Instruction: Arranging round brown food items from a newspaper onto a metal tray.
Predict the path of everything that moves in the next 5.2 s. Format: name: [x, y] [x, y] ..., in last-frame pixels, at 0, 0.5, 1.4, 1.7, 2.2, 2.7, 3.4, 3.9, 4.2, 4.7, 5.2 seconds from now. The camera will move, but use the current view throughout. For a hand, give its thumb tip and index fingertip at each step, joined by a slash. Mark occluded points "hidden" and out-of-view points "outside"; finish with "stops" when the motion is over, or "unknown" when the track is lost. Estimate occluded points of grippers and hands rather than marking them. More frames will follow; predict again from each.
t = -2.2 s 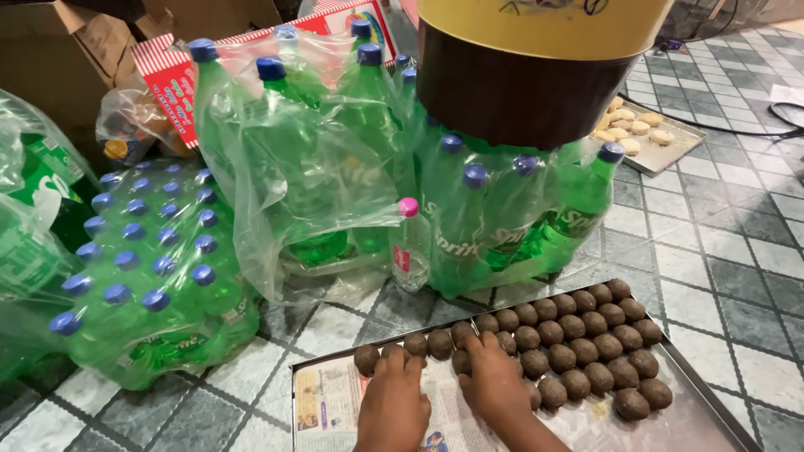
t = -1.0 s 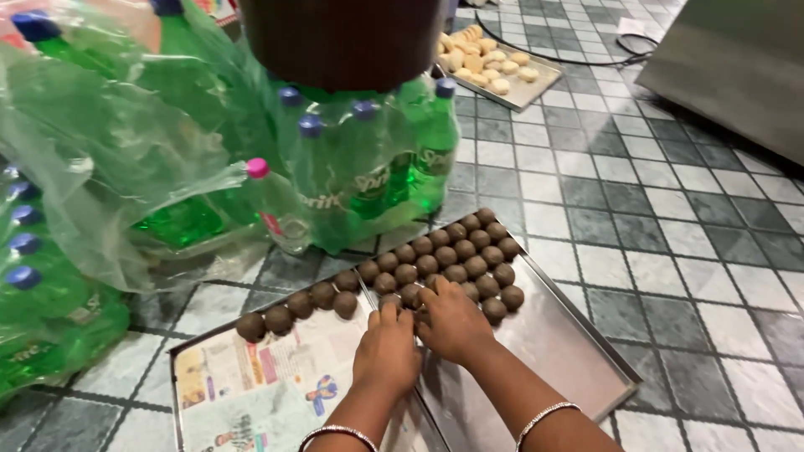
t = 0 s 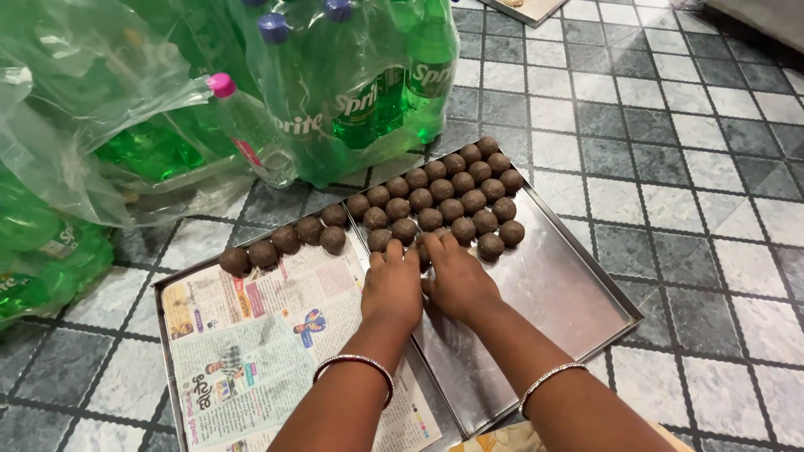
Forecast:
round brown ball: hidden hidden [339, 260] [316, 262] [310, 257] [305, 252] [308, 262] [300, 258] [304, 252] [305, 250] hidden
round brown ball: hidden hidden [369, 255] [344, 260] [330, 261] [322, 264] [317, 277] [301, 277] [302, 271] [300, 271] [284, 269]
left hand: [407, 281]/[410, 254] [405, 285]/[409, 271] [341, 277]/[331, 248] [324, 275]/[309, 249] [307, 271]/[301, 245] [306, 262]/[287, 228] [243, 277]/[201, 254] [242, 272]/[215, 254] [276, 272]/[278, 248] [269, 257]/[286, 230] [220, 278]/[212, 238]
right hand: [425, 284]/[426, 238] [426, 280]/[419, 250] [372, 277]/[369, 243] [345, 282]/[344, 245] [332, 280]/[330, 242] [327, 282]/[319, 247] [317, 298]/[309, 260] [297, 299]/[299, 258] [294, 292]/[306, 256] [293, 291]/[302, 254] [282, 288]/[284, 258]

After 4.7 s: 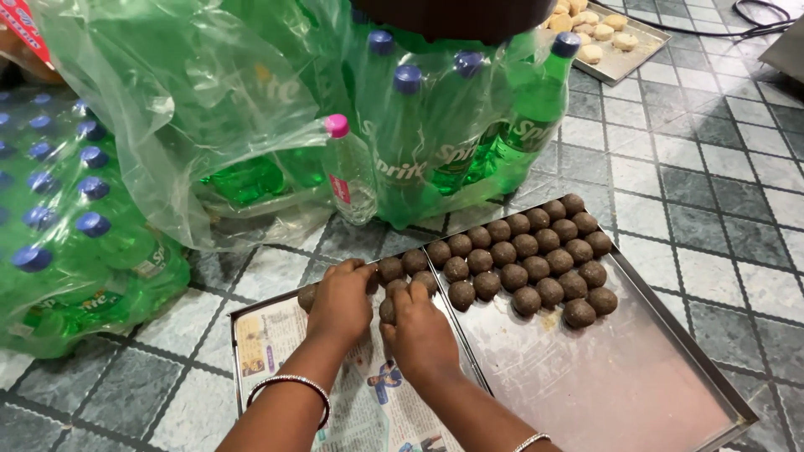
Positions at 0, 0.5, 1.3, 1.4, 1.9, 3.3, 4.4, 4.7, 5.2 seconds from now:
round brown ball: [389, 310] [373, 306] [368, 297] [367, 293] hidden [370, 296] stops
round brown ball: [486, 285] [486, 285] [486, 285] [486, 285] hidden [497, 291] [344, 316] [329, 308] [336, 311]
left hand: [357, 292]/[375, 265] [314, 310]/[311, 269] [343, 307]/[315, 278] [345, 309]/[308, 271] [413, 304]/[398, 258] [482, 312]/[483, 278] [238, 378]/[220, 346] [261, 375]/[249, 341] [290, 360]/[275, 327]
right hand: [384, 330]/[395, 293] [371, 326]/[376, 295] [367, 315]/[374, 274] [361, 315]/[375, 266] [462, 283]/[478, 267] [494, 303]/[504, 283] [341, 339]/[349, 304] [328, 332]/[328, 300] [339, 339]/[329, 281]

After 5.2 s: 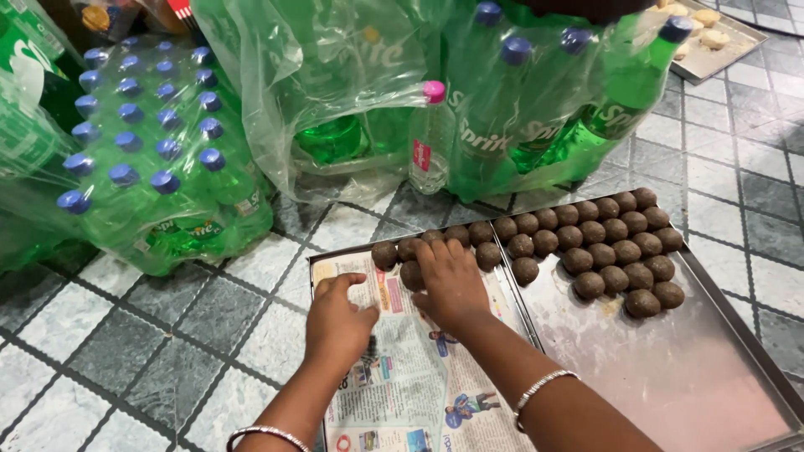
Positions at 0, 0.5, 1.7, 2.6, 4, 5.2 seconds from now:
round brown ball: [525, 270] [525, 270] [541, 273] [357, 275] [368, 263] [333, 273]
round brown ball: [589, 285] hidden [578, 284] [495, 265] [483, 274] hidden
left hand: [374, 311]/[361, 279] [481, 307]/[476, 277] [556, 289]/[536, 258] [372, 287]/[348, 265] [373, 276]/[363, 245] [309, 309]/[307, 273]
right hand: [416, 299]/[415, 244] [579, 300]/[594, 281] [572, 304]/[591, 267] [485, 285]/[502, 247] [479, 294]/[484, 261] [335, 290]/[331, 278]

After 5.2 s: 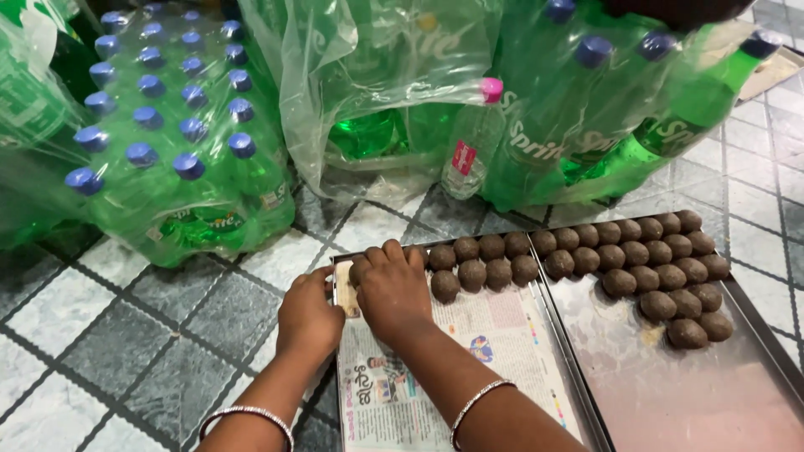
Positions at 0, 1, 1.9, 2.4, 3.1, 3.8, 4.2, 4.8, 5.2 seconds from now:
round brown ball: [445, 285] hidden [451, 322] [450, 286] [453, 283] stops
left hand: [332, 308]/[331, 270] [341, 312]/[331, 268] [374, 298]/[365, 255] [367, 298]/[360, 270] [456, 341]/[450, 273] [457, 378]/[451, 322] [506, 341]/[513, 319] [566, 277]/[567, 254] [560, 273]/[563, 257]
right hand: [363, 291]/[359, 277] [378, 296]/[381, 268] [463, 349]/[466, 312] [451, 310]/[455, 277] [457, 297]/[470, 257] [547, 315]/[562, 272] [636, 328]/[657, 282] [638, 308]/[654, 273] [628, 305]/[640, 270]

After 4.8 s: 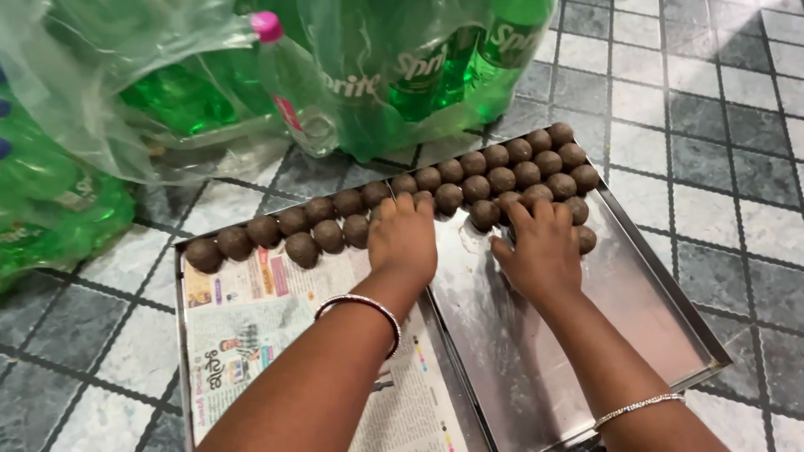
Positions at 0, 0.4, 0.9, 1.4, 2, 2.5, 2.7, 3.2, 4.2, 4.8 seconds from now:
round brown ball: [423, 201] hidden hidden hidden hidden hidden hidden [249, 273] hidden hidden
round brown ball: [448, 197] [448, 197] [433, 232] [331, 255] [273, 276] [293, 281] [306, 276] [276, 285] [229, 290] [222, 293]
left hand: [420, 226]/[422, 201] [416, 223]/[420, 205] [440, 252]/[423, 214] [352, 268]/[323, 245] [291, 283]/[262, 265] [308, 298]/[289, 268] [321, 296]/[301, 262] [295, 303]/[270, 273] [236, 302]/[217, 274] [234, 304]/[215, 276]
right hand: [493, 243]/[505, 204] [484, 243]/[491, 203] [477, 248]/[473, 206] [487, 249]/[478, 209] [489, 251]/[477, 214] [496, 251]/[481, 217] [496, 250]/[481, 217] [488, 251]/[480, 217] [250, 297]/[244, 273] [259, 289]/[260, 253]

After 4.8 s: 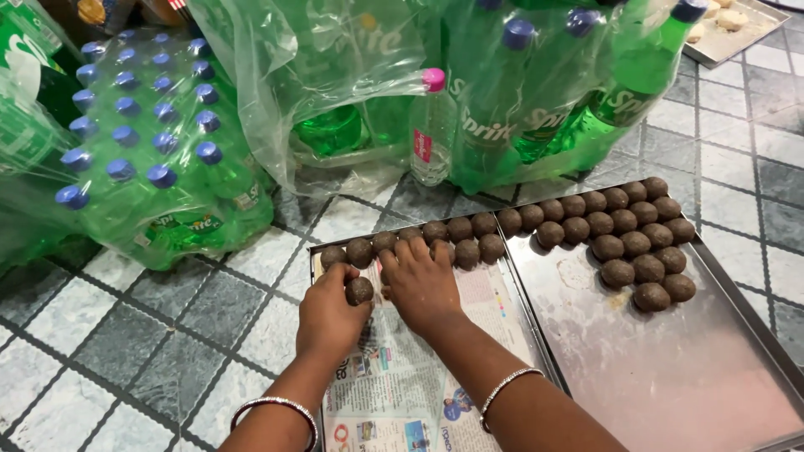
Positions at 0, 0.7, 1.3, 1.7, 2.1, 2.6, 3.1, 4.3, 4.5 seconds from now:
round brown ball: [359, 291] [363, 286] [358, 284] [364, 282] [366, 273] [364, 274] [366, 274] [360, 268] [360, 268]
round brown ball: [651, 296] [651, 296] [651, 296] [651, 296] [651, 296] [651, 296] [656, 300] [619, 292] [527, 307]
round brown ball: [678, 288] [678, 288] [678, 288] [678, 288] [678, 288] [681, 288] [684, 288] [647, 291] [551, 303]
left hand: [370, 303]/[355, 275] [373, 297]/[355, 271] [370, 296]/[352, 271] [379, 292]/[357, 272] [381, 284]/[357, 262] [383, 280]/[358, 266] [375, 296]/[351, 280] [352, 326]/[333, 322] [380, 320]/[370, 318]
right hand: [386, 292]/[389, 260] [387, 280]/[386, 246] [386, 271]/[413, 221] [525, 272]/[557, 254] [503, 290]/[525, 270] [680, 270]/[700, 264] [645, 314]/[696, 292] [606, 309]/[625, 296] [510, 325]/[525, 312]

